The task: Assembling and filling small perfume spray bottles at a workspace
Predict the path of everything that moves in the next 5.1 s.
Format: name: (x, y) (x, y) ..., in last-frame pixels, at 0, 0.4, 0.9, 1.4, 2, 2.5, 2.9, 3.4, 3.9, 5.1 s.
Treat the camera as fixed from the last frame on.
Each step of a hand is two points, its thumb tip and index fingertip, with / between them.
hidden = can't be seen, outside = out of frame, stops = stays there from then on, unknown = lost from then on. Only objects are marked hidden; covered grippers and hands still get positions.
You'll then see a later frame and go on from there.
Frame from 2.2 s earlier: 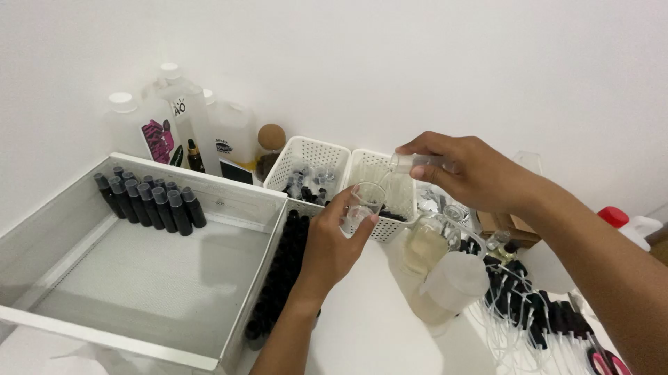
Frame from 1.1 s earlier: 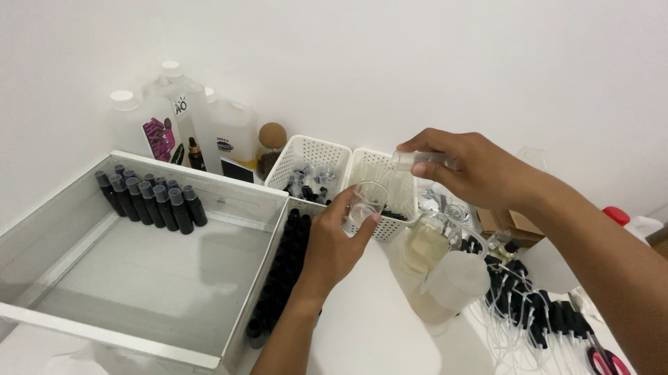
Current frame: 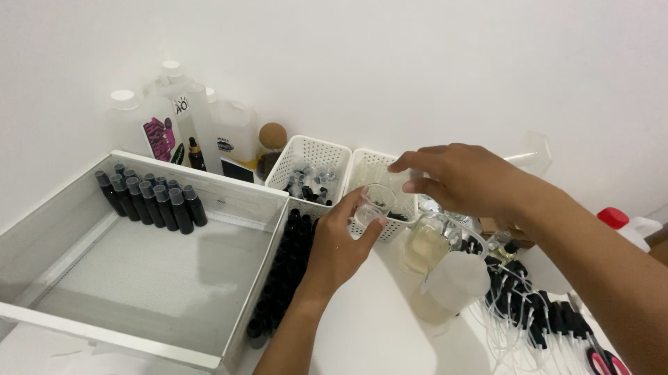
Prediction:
clear graduated cylinder: (472, 169) (467, 169) (460, 170) (383, 223) (389, 225) (392, 224) stops
small glass beaker: (373, 206) (371, 205) (366, 202) (334, 184) (340, 187) (377, 201) (416, 227) (467, 212) (484, 185) (446, 170)
small black bottle: hidden hidden hidden hidden hidden hidden hidden (243, 321) (327, 237) (371, 190)
left hand: (385, 221)/(366, 187) (384, 220)/(367, 185) (377, 217)/(359, 184) (347, 199)/(324, 169) (353, 202)/(330, 170) (387, 225)/(366, 183) (317, 291)/(315, 270) (240, 337)/(241, 328) (327, 215)/(323, 208) (376, 190)/(371, 164)
right hand: (406, 184)/(398, 176) (404, 197)/(391, 185) (396, 192)/(385, 172) (382, 200)/(394, 174) (395, 216)/(391, 190) (382, 232)/(384, 185) (416, 243)/(416, 209) (469, 226)/(470, 201) (486, 191)/(486, 174) (449, 182)/(449, 154)

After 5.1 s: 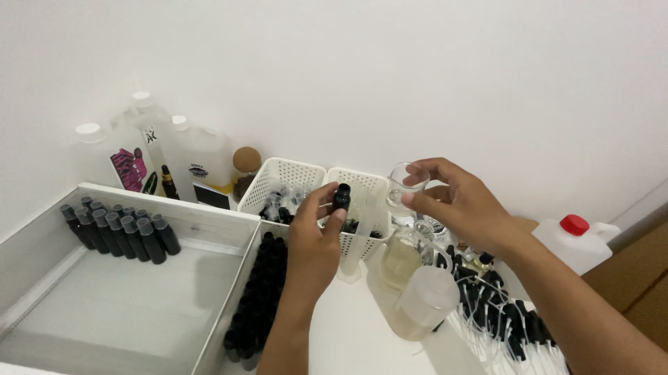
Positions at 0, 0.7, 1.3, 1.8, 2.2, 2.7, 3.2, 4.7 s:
small glass beaker: (406, 187) (404, 191) (399, 176) (389, 178) (385, 178) (384, 179) (384, 178) (378, 177)
small black bottle: (336, 210) (336, 209) (352, 212) stops
left hand: (340, 211)/(335, 185) (340, 209)/(337, 186) (355, 213)/(352, 191) stops
right hand: (408, 200)/(408, 171) (406, 203)/(405, 176) (401, 192)/(399, 157) (392, 193)/(387, 155) (388, 191)/(381, 154) (391, 191)/(379, 154) (392, 191)/(378, 155) (388, 191)/(369, 156)

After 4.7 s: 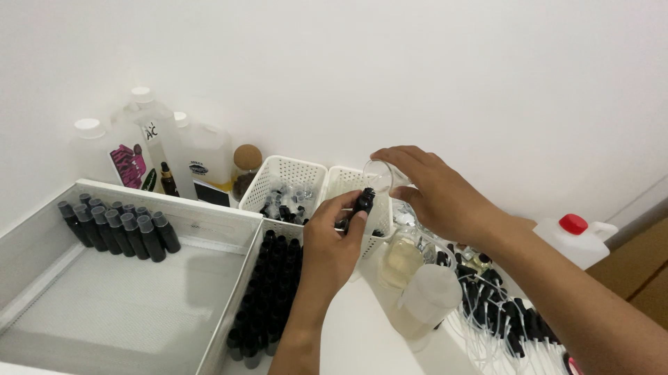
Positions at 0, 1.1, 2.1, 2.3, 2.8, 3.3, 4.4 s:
small glass beaker: (384, 176) (382, 178) (379, 180) (379, 180) (427, 218) (421, 370) (400, 359)
small black bottle: (358, 211) (357, 212) (356, 214) (355, 214) (350, 210) (349, 207) (339, 205)
left hand: (362, 212)/(360, 192) (365, 217)/(357, 195) (362, 217)/(357, 196) (362, 219)/(357, 197) (355, 217)/(353, 192) (355, 213)/(348, 191) (343, 213)/(337, 189)
right hand: (394, 190)/(375, 154) (395, 191)/(372, 159) (400, 194)/(365, 167) (408, 194)/(359, 169) (419, 243)/(445, 182) outside/(425, 349) (484, 303)/(482, 282)

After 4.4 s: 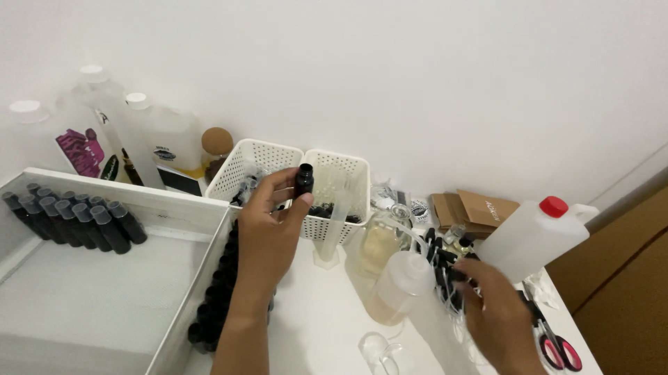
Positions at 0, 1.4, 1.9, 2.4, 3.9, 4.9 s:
small black bottle: (302, 190) (313, 199) (302, 196) (293, 196) (311, 193) (318, 190)
black spray pump with dip tube: (457, 275) (357, 169) (331, 167) (322, 171) (321, 162) (329, 162)
left hand: (306, 198)/(300, 172) (318, 199)/(329, 176) (310, 197)/(311, 167) (316, 186)/(309, 173) (307, 191)/(327, 195) (323, 197)/(328, 172)
right hand: (459, 287)/(458, 265) (360, 175)/(352, 164) (317, 154)/(355, 182) (302, 150)/(328, 203) (319, 165)/(306, 168) (317, 165)/(304, 178)

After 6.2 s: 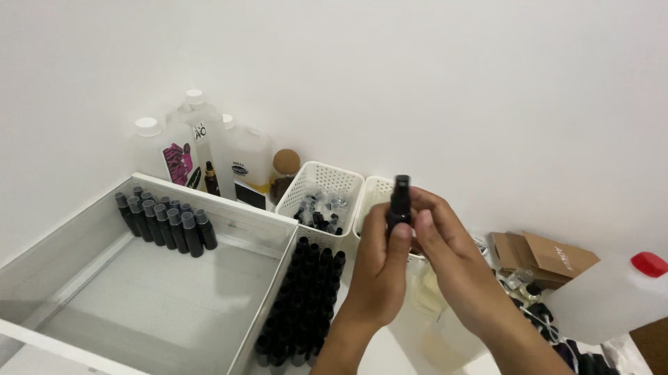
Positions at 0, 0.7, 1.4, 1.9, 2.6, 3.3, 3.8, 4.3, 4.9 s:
small black bottle: (398, 225) (472, 227) (484, 217) (487, 213) (468, 215) (445, 224) (448, 228) (472, 228) (476, 237)
black spray pump with dip tube: (401, 193) (474, 182) (482, 172) (487, 167) (464, 171) (438, 182) (446, 189) (465, 193) (467, 201)
small clear cap: hidden hidden hidden hidden hidden (406, 155) (456, 174) (479, 182) (460, 184)
left hand: (402, 225)/(409, 210) (380, 215)/(375, 198) (321, 211)/(319, 204) (320, 225)/(312, 216) (310, 201)/(309, 197) (395, 152)/(401, 140) (434, 174)/(442, 158) (439, 140)/(462, 181) (437, 154)/(452, 188)
right hand: (423, 212)/(400, 190) (469, 245)/(477, 246) (482, 246)/(464, 224) (485, 242)/(470, 220) (469, 246)/(454, 223) (447, 252)/(430, 230) (444, 254)/(428, 234) (441, 248)/(453, 240) (440, 248)/(454, 240)

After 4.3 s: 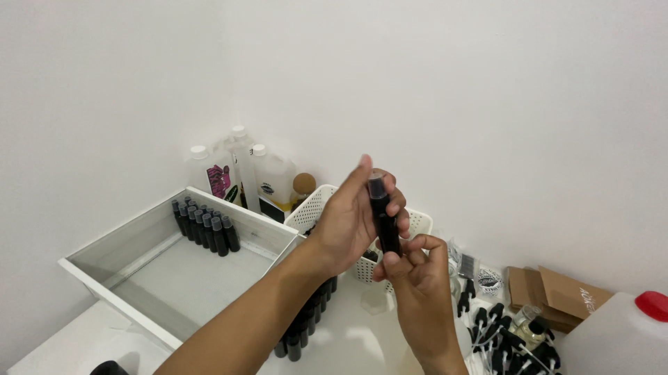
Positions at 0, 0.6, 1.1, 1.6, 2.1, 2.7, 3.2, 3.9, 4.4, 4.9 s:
small black bottle: (387, 228) (376, 231) (336, 225) (313, 207) (239, 235) (233, 245) stops
black spray pump with dip tube: (379, 198) (373, 202) (334, 201) (309, 191) (239, 224) hidden hidden (224, 232) stops
small clear cap: (376, 186) (370, 189) (332, 190) (310, 181) (240, 220) hidden hidden (223, 227) stops
left hand: (365, 156)/(389, 191) (370, 168)/(388, 198) (336, 172)/(350, 187) (318, 161)/(327, 188) (247, 227)/(247, 229) (223, 243)/(231, 235) (219, 236)/(232, 231) (357, 274)/(359, 261) (380, 311)/(379, 294) (381, 317)/(380, 300)
right hand: (391, 254)/(407, 249) (389, 254)/(408, 250) (430, 251)/(449, 246) (450, 258)/(465, 252) (463, 262)/(481, 253) (456, 267)/(467, 260) (464, 270)/(472, 261) (508, 263)/(506, 263) (648, 296)/(597, 309) (490, 287)/(492, 278)

